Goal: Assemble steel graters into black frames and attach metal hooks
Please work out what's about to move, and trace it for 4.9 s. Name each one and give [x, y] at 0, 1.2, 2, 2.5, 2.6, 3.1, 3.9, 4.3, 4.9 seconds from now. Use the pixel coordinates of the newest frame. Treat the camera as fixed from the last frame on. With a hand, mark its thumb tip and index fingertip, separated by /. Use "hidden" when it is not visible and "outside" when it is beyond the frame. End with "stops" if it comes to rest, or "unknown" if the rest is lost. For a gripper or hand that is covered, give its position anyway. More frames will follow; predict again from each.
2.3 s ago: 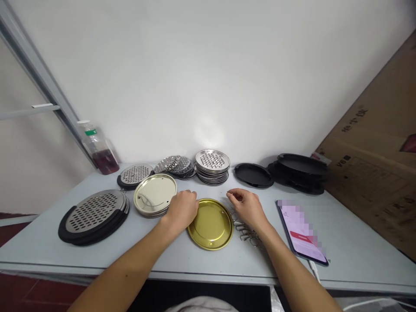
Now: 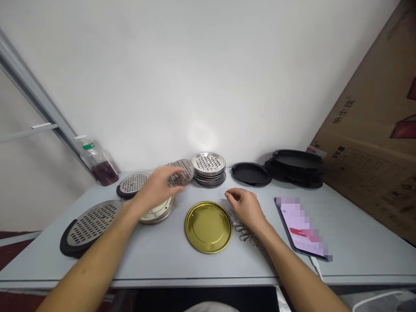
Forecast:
flat toothed steel grater disc: [180, 172] [211, 222] [209, 227] [205, 226] [205, 227] stops
left hand: [183, 188]/[184, 172] [201, 237]/[215, 234] [191, 203]/[200, 192] [195, 224]/[196, 208] [195, 226]/[195, 213] [191, 220]/[195, 214] [186, 221]/[194, 214] [186, 224]/[193, 221] [187, 228]/[196, 225]
right hand: [228, 194]/[225, 197] [226, 196]/[222, 198] [224, 198]/[222, 200] [212, 220]/[209, 209] [206, 233]/[204, 217] [205, 238]/[202, 221] [206, 240]/[199, 219] [205, 242]/[199, 220] [206, 243]/[199, 222]

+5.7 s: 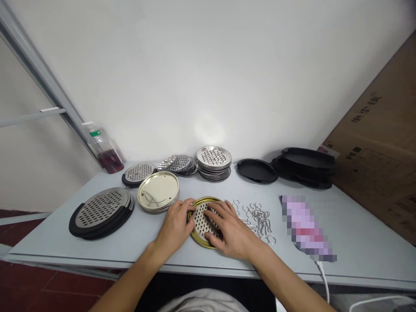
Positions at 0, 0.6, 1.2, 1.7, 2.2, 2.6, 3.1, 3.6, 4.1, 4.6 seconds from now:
flat toothed steel grater disc: [209, 222] [208, 222] [211, 222] [217, 221] [216, 222] [217, 223] [217, 223] [217, 225] [217, 223] [213, 221]
left hand: [189, 217]/[198, 203] [188, 217]/[197, 205] [189, 217]/[200, 210] [227, 249]/[227, 213] [232, 259]/[229, 215] [233, 259]/[229, 215] [235, 260]/[229, 215] [234, 260]/[228, 216] [235, 262]/[229, 213] [215, 256]/[211, 209]
right hand: [208, 235]/[203, 214] [208, 235]/[203, 216] [220, 217]/[215, 202] [235, 210]/[226, 208] [232, 212]/[225, 211] [233, 217]/[225, 213] [235, 218]/[222, 211] [235, 218]/[222, 214] [234, 215]/[225, 208] [231, 211]/[226, 208]

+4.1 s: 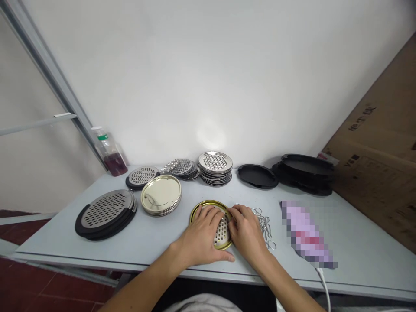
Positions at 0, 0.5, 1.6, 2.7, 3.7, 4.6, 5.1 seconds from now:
rimmed perforated steel grater lid: [215, 162] [215, 162] [214, 160] [212, 202] [211, 221] [211, 224] [210, 224]
left hand: [235, 267]/[229, 217] [215, 260]/[212, 213] [214, 262]/[208, 207] [187, 210]/[189, 203] [190, 214]/[186, 224] [203, 255]/[202, 212] [204, 251]/[204, 215]
right hand: [234, 219]/[226, 212] [231, 215]/[226, 213] [222, 167]/[226, 168] [239, 213]/[237, 206] [228, 221]/[229, 212] [221, 253]/[221, 215] [220, 250]/[221, 218]

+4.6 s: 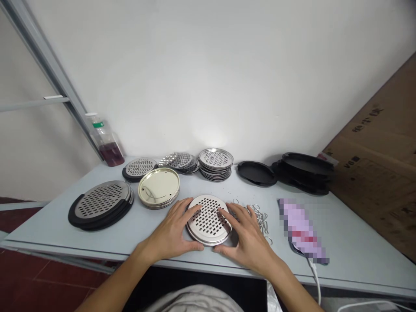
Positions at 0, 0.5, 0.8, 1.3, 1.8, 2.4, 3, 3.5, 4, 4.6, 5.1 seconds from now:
rimmed perforated steel grater lid: [209, 218] [209, 218] [209, 218] [208, 220] [208, 220] [208, 220] [208, 220] [210, 233] [222, 222] [237, 208] [224, 213]
black round plastic frame: [257, 172] [257, 172] [257, 172] [257, 172] [257, 169] [225, 205] [205, 210] [207, 205] [205, 205] [201, 212] [198, 214]
left hand: [200, 248]/[201, 206] [201, 244]/[202, 209] [201, 244]/[202, 208] [201, 243]/[202, 207] [201, 245]/[202, 208] [200, 242]/[191, 193] [197, 232]/[195, 214] [196, 226]/[196, 212] [195, 223]/[191, 215] [197, 235]/[194, 224] [198, 241]/[196, 205]
right hand: [218, 246]/[220, 209] [218, 244]/[219, 213] [217, 243]/[220, 212] [243, 197]/[243, 190] [249, 173]/[248, 178] [251, 224]/[235, 214] [226, 221]/[227, 199] [229, 212]/[225, 198] unknown

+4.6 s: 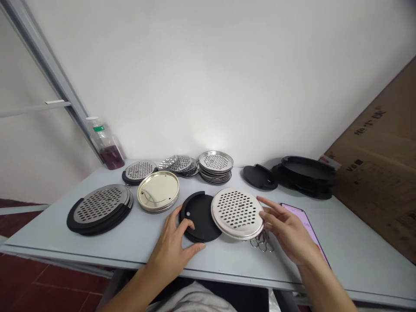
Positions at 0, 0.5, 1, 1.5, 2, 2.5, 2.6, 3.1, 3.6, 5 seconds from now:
rimmed perforated steel grater lid: [237, 213] [224, 218] [216, 219] [209, 219] [208, 220] [207, 219] [207, 220] [218, 221] [217, 205] hidden
black round plastic frame: [201, 218] [198, 219] [195, 222] [193, 223] [192, 224] [191, 223] [192, 224] [206, 232] [209, 217] [207, 226]
left hand: [196, 240]/[193, 229] [198, 247]/[196, 209] [200, 251]/[203, 214] [199, 249]/[199, 212] [199, 249]/[199, 211] [199, 250]/[199, 211] [200, 249]/[198, 211] [204, 251]/[201, 220] [189, 229]/[195, 216] [190, 219]/[183, 229]
right hand: [262, 210]/[258, 198] [237, 239]/[234, 207] [229, 245]/[228, 209] [218, 245]/[221, 212] [222, 243]/[223, 208] [221, 246]/[222, 211] [221, 248]/[223, 210] [232, 238]/[237, 206] [229, 231]/[241, 200] [229, 231]/[226, 214]

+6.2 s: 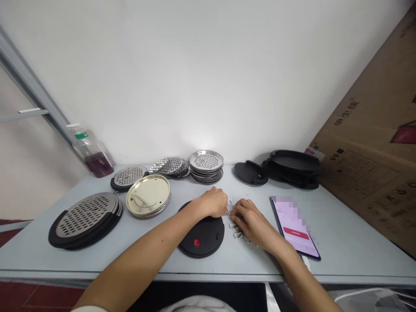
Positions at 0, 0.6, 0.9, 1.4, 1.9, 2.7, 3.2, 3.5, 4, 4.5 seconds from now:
small metal hook: [228, 207] [200, 188] [196, 206] [197, 200] [197, 200] [197, 196] [197, 199] [197, 199] [196, 196] [198, 195]
small metal hook: [232, 214] [204, 188] [199, 209] [200, 200] [201, 200] [205, 196] [200, 200] [200, 201] [203, 196] [202, 196]
left hand: [226, 212]/[225, 214] [204, 194]/[206, 192] [199, 201]/[199, 206] [199, 199]/[199, 204] [199, 198]/[199, 204] [198, 196]/[200, 188] [195, 197]/[201, 195] [194, 197]/[201, 193] [196, 192]/[199, 192] [197, 195]/[200, 193]
right hand: [235, 214]/[234, 220] [206, 191]/[203, 192] [201, 207]/[199, 207] [204, 207]/[195, 200] [205, 205]/[198, 200] [209, 200]/[204, 200] [202, 200]/[197, 208] [200, 200]/[200, 213] [202, 198]/[200, 204] [204, 196]/[200, 195]

